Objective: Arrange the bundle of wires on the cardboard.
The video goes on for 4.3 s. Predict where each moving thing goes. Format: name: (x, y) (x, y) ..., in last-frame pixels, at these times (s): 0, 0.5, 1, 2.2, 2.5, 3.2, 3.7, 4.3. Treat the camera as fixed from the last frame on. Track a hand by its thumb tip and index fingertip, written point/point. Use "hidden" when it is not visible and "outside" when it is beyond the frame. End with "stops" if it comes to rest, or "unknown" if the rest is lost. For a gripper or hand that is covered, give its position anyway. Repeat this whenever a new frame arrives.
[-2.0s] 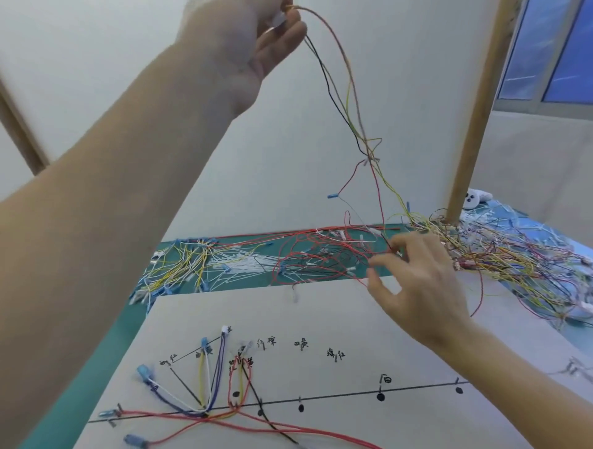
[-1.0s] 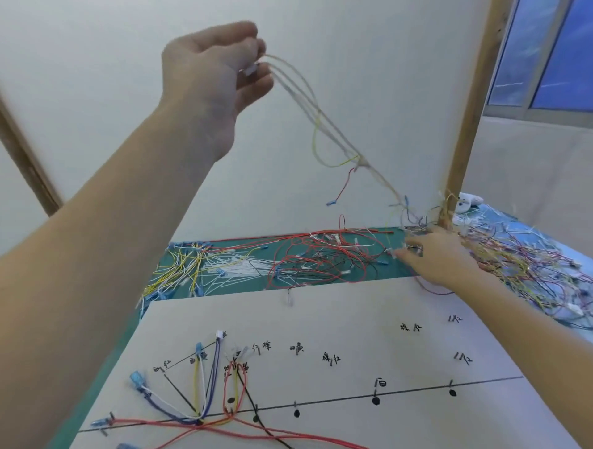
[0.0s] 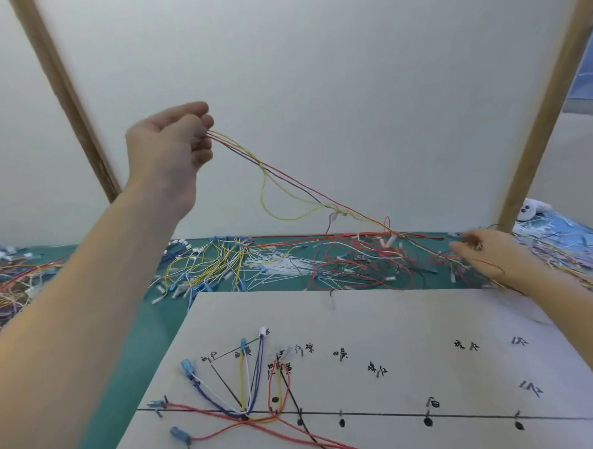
multicolored wire bundle: (306, 193) hidden hidden hidden hidden (258, 303) (258, 302) (267, 307)

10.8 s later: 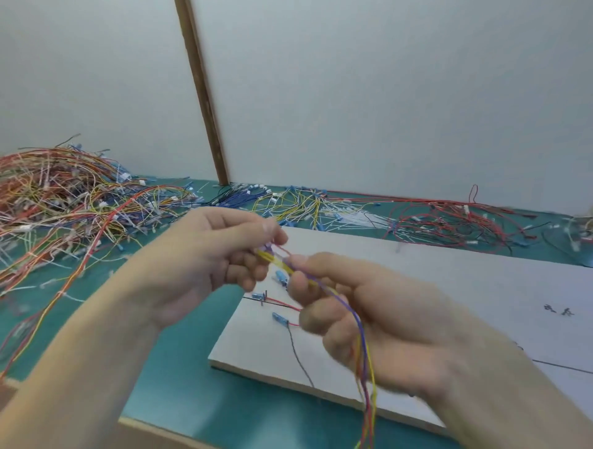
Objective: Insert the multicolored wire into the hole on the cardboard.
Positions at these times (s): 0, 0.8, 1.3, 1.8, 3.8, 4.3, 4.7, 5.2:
multicolored wire bundle: (347, 310) (322, 330) (305, 321) (302, 318) hidden (340, 337) (352, 332) (351, 334)
left hand: (281, 233)/(282, 245) (254, 292)/(258, 282) (257, 286)/(259, 279) (259, 290)/(262, 286) unknown
right hand: (287, 272)/(291, 278) (300, 298)/(300, 312) (306, 304)/(299, 311) (310, 309)/(300, 311) unknown

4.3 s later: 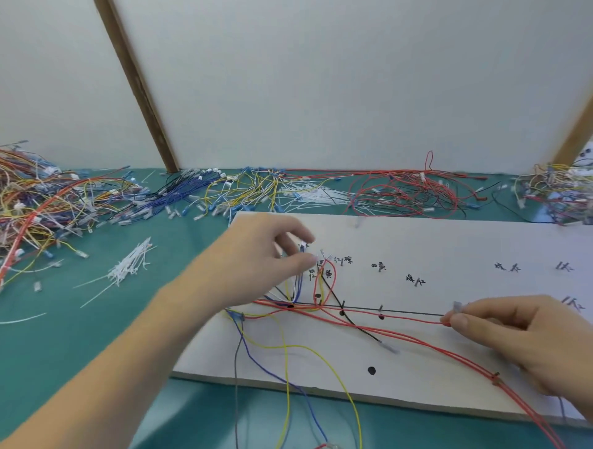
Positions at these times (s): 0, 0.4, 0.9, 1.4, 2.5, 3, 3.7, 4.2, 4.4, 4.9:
multicolored wire bundle: (296, 324) (310, 317) (308, 319) (308, 320) (330, 312) (321, 307) (324, 308) (332, 308) (337, 309) (338, 308)
left hand: (315, 254)/(313, 245) (326, 258)/(330, 257) (316, 258)/(328, 255) (326, 284)/(325, 288) (332, 295)/(336, 280) (317, 266)/(323, 264) (325, 285)/(331, 289) (336, 308)/(334, 300) (337, 310)/(341, 301) (338, 306)/(336, 281)
right hand: (480, 312)/(453, 311) (482, 310)/(446, 309) (484, 321)/(447, 317) (482, 323)/(454, 320) (441, 301)/(435, 296) (439, 303)/(433, 301) (440, 311)/(435, 309) (445, 309)/(437, 309) (441, 311)/(441, 318) (431, 307)/(451, 317)

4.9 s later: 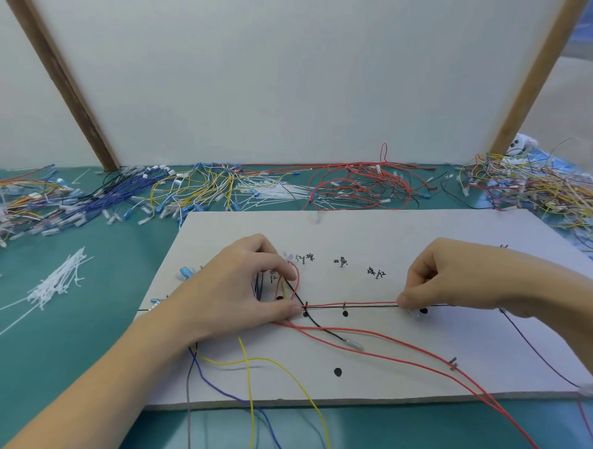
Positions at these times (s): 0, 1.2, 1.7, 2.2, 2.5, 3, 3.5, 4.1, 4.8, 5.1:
left hand: (301, 308)/(298, 281) (299, 312)/(295, 273) (302, 308)/(298, 272) stops
right hand: (392, 300)/(411, 307) (397, 307)/(416, 323) (381, 282)/(405, 274) (372, 268)/(385, 265) (376, 274)/(379, 281) (385, 317)/(390, 313) (363, 316)/(355, 328) (327, 280)/(327, 279) (329, 247)/(317, 249) (302, 250)/(305, 247)

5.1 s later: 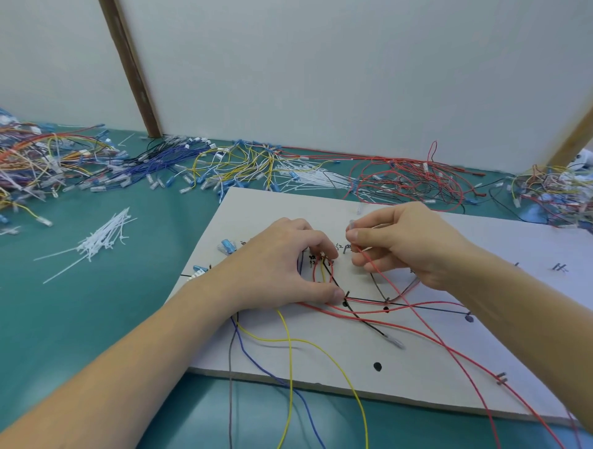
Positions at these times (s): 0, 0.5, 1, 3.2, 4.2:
multicolored wire bundle: (347, 300) (348, 299) (348, 299) (369, 300) (372, 303)
left hand: (344, 295)/(338, 256) (343, 296)/(333, 238) (344, 291)/(346, 243) (346, 301)/(351, 256) (346, 303)/(351, 260)
right hand: (347, 239)/(349, 237) (335, 242)/(332, 248) (381, 295)/(362, 292) outside (592, 324)/outside

